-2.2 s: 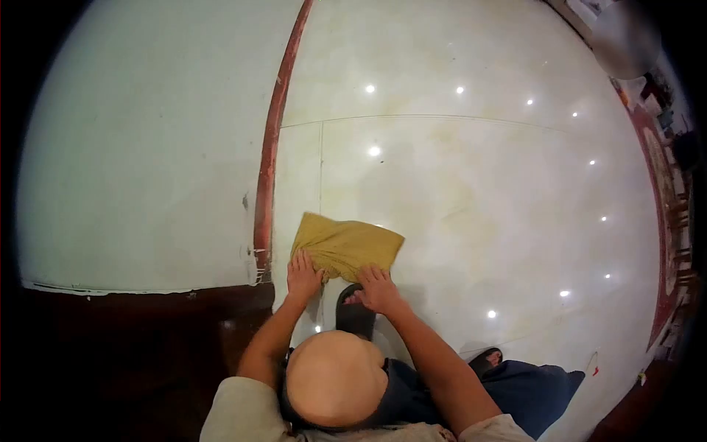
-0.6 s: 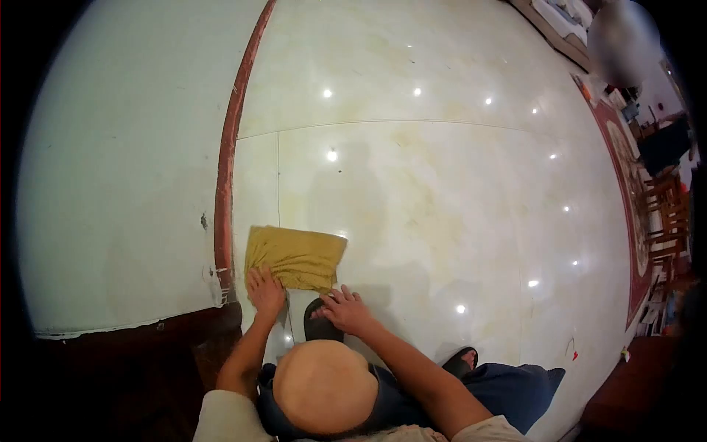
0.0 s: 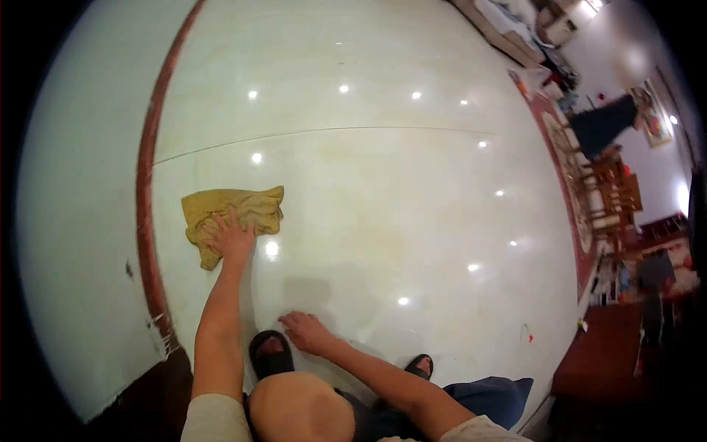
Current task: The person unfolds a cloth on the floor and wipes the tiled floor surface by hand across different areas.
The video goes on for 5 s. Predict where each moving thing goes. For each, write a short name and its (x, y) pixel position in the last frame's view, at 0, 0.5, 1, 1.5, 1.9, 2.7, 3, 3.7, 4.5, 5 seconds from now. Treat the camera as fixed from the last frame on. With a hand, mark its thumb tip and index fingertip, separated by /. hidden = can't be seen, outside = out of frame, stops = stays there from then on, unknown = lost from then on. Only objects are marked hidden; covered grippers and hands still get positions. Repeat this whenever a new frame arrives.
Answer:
mustard yellow cloth: (232, 218) (366, 305) (363, 313) stops
left hand: (253, 226)/(233, 212) (358, 344)/(356, 337) (356, 357)/(349, 347) unknown
right hand: (289, 333)/(283, 320) (405, 345)/(396, 342) (413, 369)/(407, 361) (596, 422)/(598, 412) outside outside outside outside outside outside

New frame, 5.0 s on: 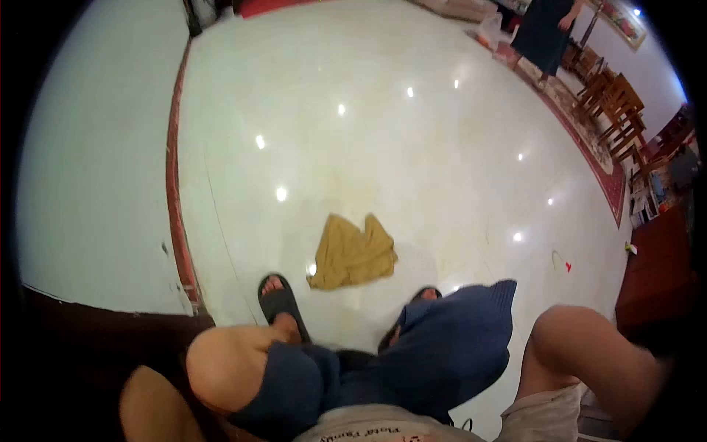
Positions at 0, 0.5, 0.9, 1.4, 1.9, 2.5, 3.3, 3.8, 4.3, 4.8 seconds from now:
mustard yellow cloth: (352, 254) (352, 254) (352, 254) (352, 254) (352, 254) (356, 250) (349, 260) (358, 255) (358, 241) (298, 194)
right hand: (527, 377)/(513, 335) (539, 380)/(528, 333) outside/(590, 424) (534, 208)/(545, 153) (389, 241)/(380, 228) (387, 211)/(378, 206) (365, 226)/(368, 224) (355, 267)/(362, 251) (352, 249)/(359, 228) (306, 208)/(306, 190)

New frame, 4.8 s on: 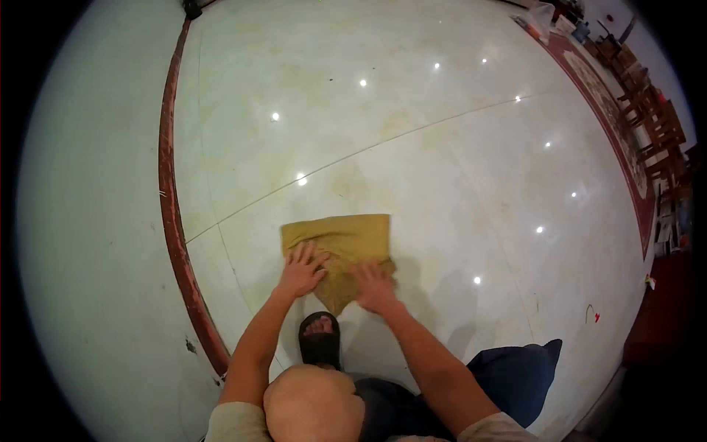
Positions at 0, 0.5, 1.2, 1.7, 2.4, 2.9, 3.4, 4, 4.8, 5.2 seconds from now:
mustard yellow cloth: (338, 253) (271, 271) (392, 250) (255, 295) (279, 266) (285, 269) (280, 273) (281, 264) (295, 236) (299, 235)
left hand: (325, 272)/(326, 254) (285, 286)/(256, 270) (372, 283)/(384, 262) (261, 329)/(244, 312) (302, 279)/(295, 256) (286, 305)/(283, 286) (281, 320)/(273, 305) (285, 304)/(283, 281) (295, 278)/(293, 256) (318, 302)/(318, 302)
right hand: (355, 292)/(353, 267) (296, 297)/(288, 281) (386, 301)/(396, 275) (301, 331)/(298, 318) (290, 342)/(290, 340) (296, 336)/(299, 333) (308, 303)/(297, 285) (304, 300)/(289, 279) (330, 265)/(315, 246) (348, 269)/(346, 259)

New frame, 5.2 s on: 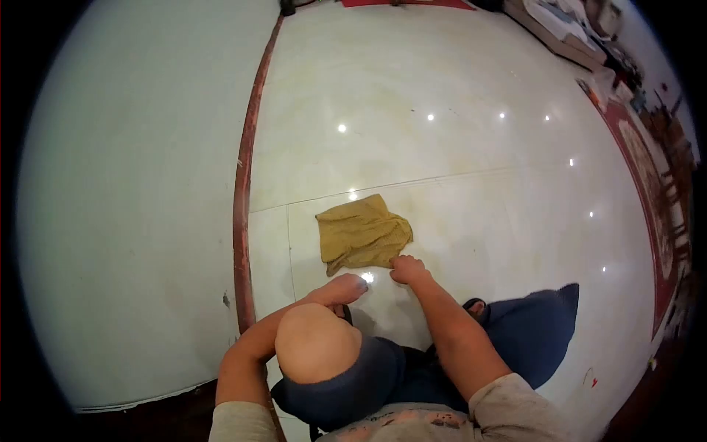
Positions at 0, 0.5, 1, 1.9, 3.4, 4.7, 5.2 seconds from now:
mustard yellow cloth: (362, 233) (367, 230) (363, 227) (283, 227) (279, 212) (353, 190) (311, 191)
left hand: (367, 289)/(365, 291) (349, 284)/(343, 287) (356, 254)/(357, 244) (279, 256)/(272, 240) (275, 231)/(263, 222) (342, 202)/(342, 188) (331, 221)/(338, 206)
right hand: (395, 273)/(394, 265) (388, 268)/(387, 265) (395, 250)/(388, 232) (307, 257)/(303, 247) (313, 244)/(306, 229) (377, 215)/(380, 199) (470, 233)/(470, 232)

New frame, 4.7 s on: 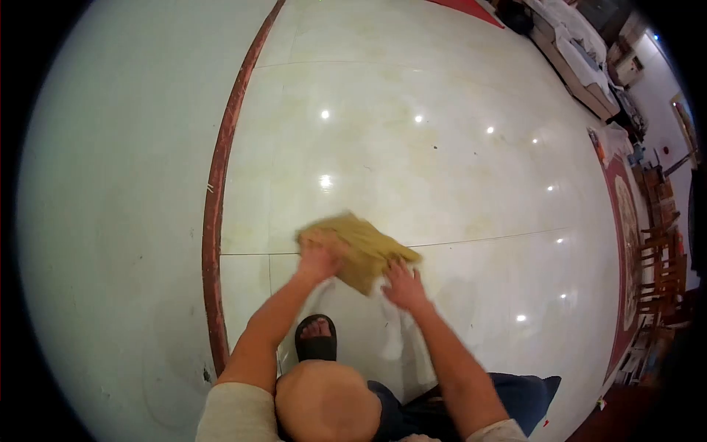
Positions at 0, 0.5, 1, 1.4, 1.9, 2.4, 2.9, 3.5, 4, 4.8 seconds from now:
mustard yellow cloth: (357, 252) (304, 247) (354, 268) (318, 269) (313, 272) (317, 264) (371, 170) (384, 176) (377, 174) (313, 163)
left hand: (341, 265)/(343, 245) (328, 289)/(336, 270) (347, 316)/(349, 296) (289, 299)/(287, 282) (297, 328)/(298, 303) (297, 304)/(300, 284) (327, 259)/(328, 243) (392, 213)/(389, 204) (373, 213)/(369, 214) (294, 183)/(291, 169)
right hand: (384, 290)/(388, 268) (480, 326)/(478, 321) (445, 373)/(441, 367) (399, 344)/(392, 339) (366, 294)/(354, 293) (363, 283)/(340, 281) (396, 192)/(387, 173) (400, 239)/(383, 232) (426, 180)/(423, 181) (338, 199)/(333, 183)

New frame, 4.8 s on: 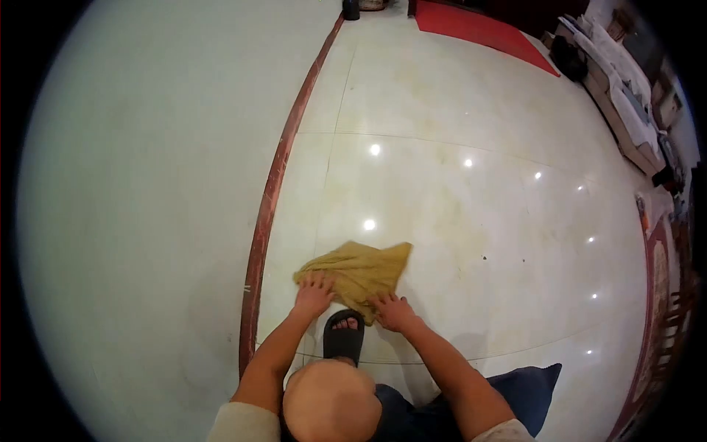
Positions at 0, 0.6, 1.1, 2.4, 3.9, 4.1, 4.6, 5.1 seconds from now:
mustard yellow cloth: (356, 275) (323, 248) (416, 247) (432, 268) (381, 227) (373, 222) (376, 233) (376, 233)
left hand: (334, 295)/(332, 277) (322, 262)/(310, 242) (401, 274)/(410, 257) (402, 279)/(416, 267) (366, 250)/(361, 231) (360, 265)/(356, 246) (379, 324)/(381, 315) (388, 328)/(383, 324)
right hand: (377, 319)/(374, 299) (341, 283)/(337, 266) (416, 292)/(423, 271) (414, 305)/(429, 290) (407, 266)/(412, 243) (440, 235)/(439, 213) (444, 347)/(446, 343) (431, 334)/(428, 326)

